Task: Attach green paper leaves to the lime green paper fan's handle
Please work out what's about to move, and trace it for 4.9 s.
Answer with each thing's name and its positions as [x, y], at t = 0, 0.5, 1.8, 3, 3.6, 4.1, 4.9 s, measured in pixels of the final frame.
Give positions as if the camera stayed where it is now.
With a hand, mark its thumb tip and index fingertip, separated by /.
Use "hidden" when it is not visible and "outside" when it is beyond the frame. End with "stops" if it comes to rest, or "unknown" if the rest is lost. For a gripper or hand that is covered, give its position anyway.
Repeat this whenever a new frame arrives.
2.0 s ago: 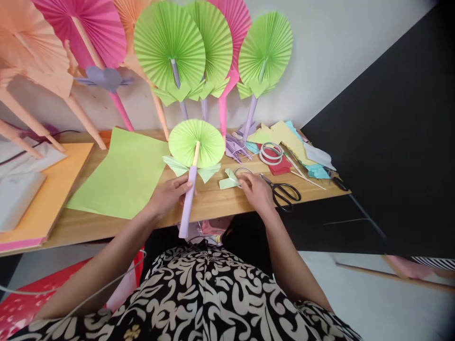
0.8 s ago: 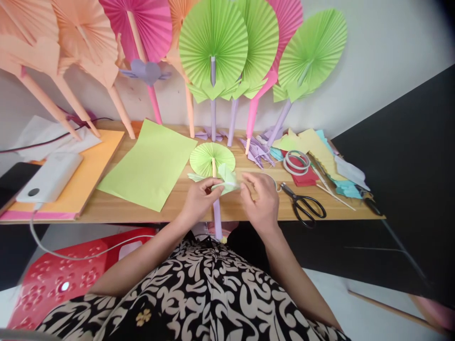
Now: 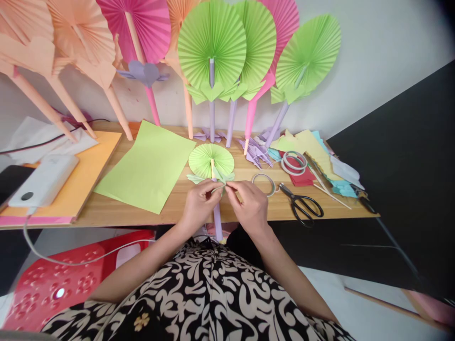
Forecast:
pale green folded paper leaf piece: [223, 181] [223, 181] [223, 179] [234, 172] [234, 180] [222, 174] [220, 177]
left hand: [222, 189]/[228, 190] [222, 190]/[227, 192] [226, 184]/[224, 187] [222, 178]/[218, 177] [231, 190]/[225, 198] [224, 184]/[217, 195] [225, 186]/[219, 194]
right hand: [229, 186]/[224, 186] [229, 187]/[223, 187] [233, 189]/[233, 194] [236, 182]/[235, 177] [240, 181]/[239, 179] [236, 190]/[231, 185] [231, 190]/[225, 191]

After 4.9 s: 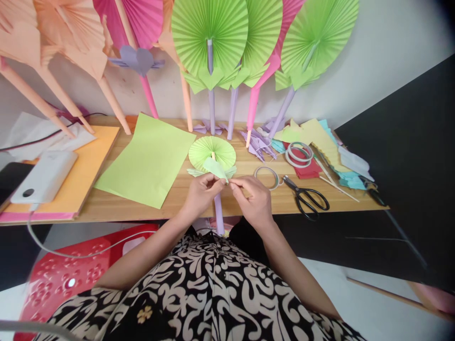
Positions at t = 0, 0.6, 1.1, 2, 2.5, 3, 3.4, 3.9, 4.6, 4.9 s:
pale green folded paper leaf piece: [220, 170] [223, 171] [231, 174] [228, 174] stops
left hand: [226, 180]/[220, 188] [229, 184]/[225, 190] [230, 185]/[222, 189] [224, 177]/[223, 186] [226, 179]/[230, 182] [226, 181]/[231, 182] [227, 182]/[230, 184] [223, 180]/[226, 182] [224, 181]/[232, 180] [226, 182]/[232, 181]
right hand: [233, 183]/[226, 185] [240, 178]/[236, 169] [234, 180]/[237, 160] [236, 179]/[232, 181] [233, 177]/[231, 180] [232, 179]/[232, 181] [236, 180]/[232, 183] [237, 180]/[231, 182] [232, 180]/[228, 185] [234, 182]/[232, 188]

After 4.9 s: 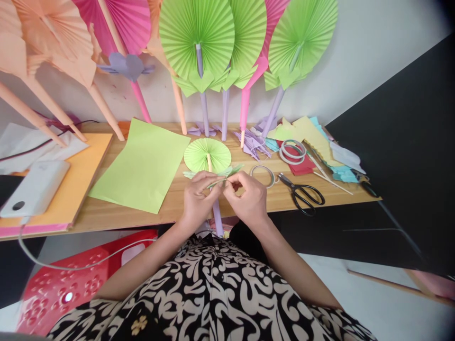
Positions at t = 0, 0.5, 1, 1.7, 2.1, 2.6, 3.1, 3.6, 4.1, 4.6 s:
pale green folded paper leaf piece: [223, 176] [223, 173] [230, 181] [225, 181] [232, 191] [240, 201] [220, 169] [212, 167] [212, 169] [211, 172]
left hand: [221, 183]/[227, 182] [218, 176]/[215, 184] [228, 186]/[234, 186] [220, 186]/[214, 193] [230, 193]/[225, 187] [225, 201]/[228, 181] [201, 179]/[204, 174] [206, 151]/[208, 147] [202, 161]/[205, 151] [200, 164]/[204, 154]
right hand: [230, 183]/[228, 189] [256, 189]/[252, 191] [235, 186]/[233, 190] [295, 235]/[294, 245] [281, 216]/[275, 208] [232, 200]/[232, 198] [223, 166]/[222, 155] [216, 164]/[213, 150] [217, 161]/[215, 152] [216, 164]/[215, 154]

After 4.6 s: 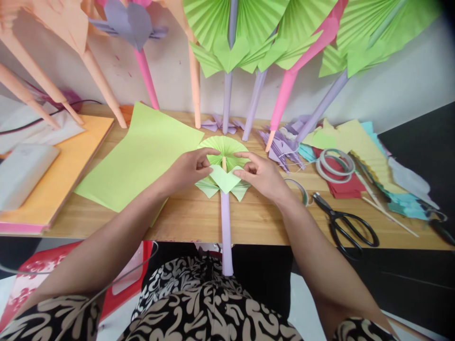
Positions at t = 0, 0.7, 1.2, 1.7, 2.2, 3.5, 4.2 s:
left hand: [212, 169]/[219, 155] [214, 170]/[220, 158] [213, 170]/[219, 158] [211, 172]/[219, 159] [210, 172]/[220, 161] [209, 164]/[214, 159] [211, 174]/[225, 176]
right hand: [233, 171]/[232, 157] [235, 172]/[231, 157] [234, 172]/[231, 158] [233, 173]/[229, 160] [233, 174]/[228, 162] [232, 171]/[229, 163] [251, 192]/[235, 181]

